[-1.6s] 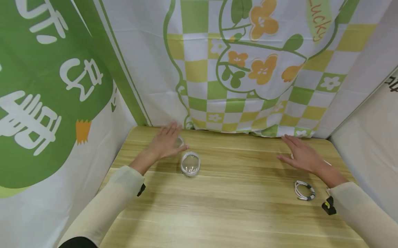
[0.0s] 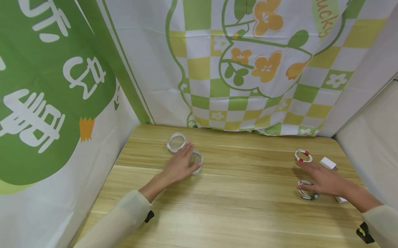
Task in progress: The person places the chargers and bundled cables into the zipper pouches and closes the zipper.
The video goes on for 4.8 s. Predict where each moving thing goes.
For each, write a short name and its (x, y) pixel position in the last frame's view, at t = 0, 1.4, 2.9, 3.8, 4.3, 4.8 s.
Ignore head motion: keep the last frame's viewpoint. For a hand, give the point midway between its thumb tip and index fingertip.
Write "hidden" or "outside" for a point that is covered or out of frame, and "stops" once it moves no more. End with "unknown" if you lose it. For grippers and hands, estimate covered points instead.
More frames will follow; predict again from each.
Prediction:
round clear zipper pouch with white rim: (197, 162) (199, 160) (203, 154) stops
coiled white cable with green ties: (307, 190) (308, 189) (301, 183) (283, 168) (274, 163) (264, 159)
left hand: (192, 154) (195, 158) (198, 149) (195, 146) (193, 146) (190, 146)
right hand: (289, 173) (296, 188) (290, 182) (272, 168) (264, 164) (254, 160)

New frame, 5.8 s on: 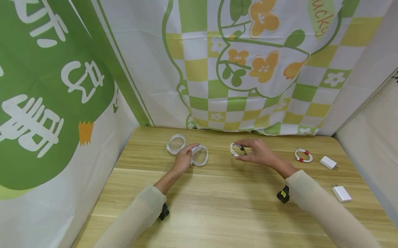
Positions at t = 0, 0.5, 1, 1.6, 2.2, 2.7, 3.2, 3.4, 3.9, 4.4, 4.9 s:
coiled white cable with green ties: (238, 149) (229, 147) (220, 146) (212, 148) (203, 150) (201, 150) (202, 152) stops
right hand: (229, 150) (222, 148) (213, 148) (206, 149) (197, 151) (194, 151) (194, 153) (194, 153) stops

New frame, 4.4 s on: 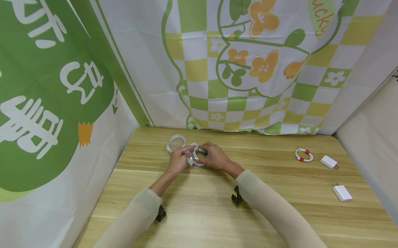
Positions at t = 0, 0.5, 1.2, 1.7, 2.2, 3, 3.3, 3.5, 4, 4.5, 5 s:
right hand: (192, 154) (191, 153) (193, 152) (193, 152) (193, 153) (193, 153) (193, 152) (194, 151) (200, 151) (205, 151) (211, 152)

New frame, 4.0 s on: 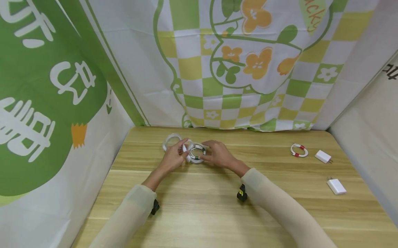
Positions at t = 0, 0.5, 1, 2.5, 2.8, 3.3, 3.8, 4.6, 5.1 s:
right hand: (196, 150) (201, 149) (207, 150) (233, 162) (238, 163) (248, 166) (260, 170) (278, 172) (288, 173)

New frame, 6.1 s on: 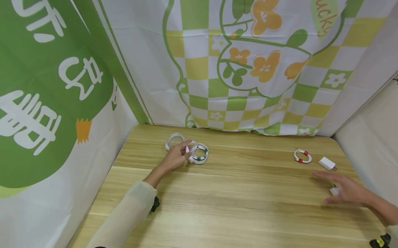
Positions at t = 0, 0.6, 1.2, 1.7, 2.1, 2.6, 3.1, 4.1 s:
large white wall charger: (336, 193) (336, 193) (336, 193) (338, 195) (337, 194) (335, 191) (334, 189) (326, 182)
right hand: (309, 186) (314, 190) (318, 192) (318, 192) (317, 191) (318, 189) (317, 187) (310, 180)

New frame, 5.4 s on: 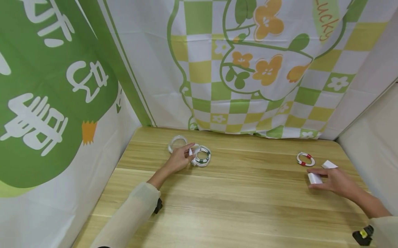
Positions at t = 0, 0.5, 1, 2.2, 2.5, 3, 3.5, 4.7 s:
large white wall charger: (315, 178) (308, 177) (302, 175) (285, 167) (280, 165) (273, 162) (265, 161) (248, 158)
right hand: (301, 178) (294, 176) (288, 174) (272, 167) (267, 165) (260, 163) (253, 161) (236, 158)

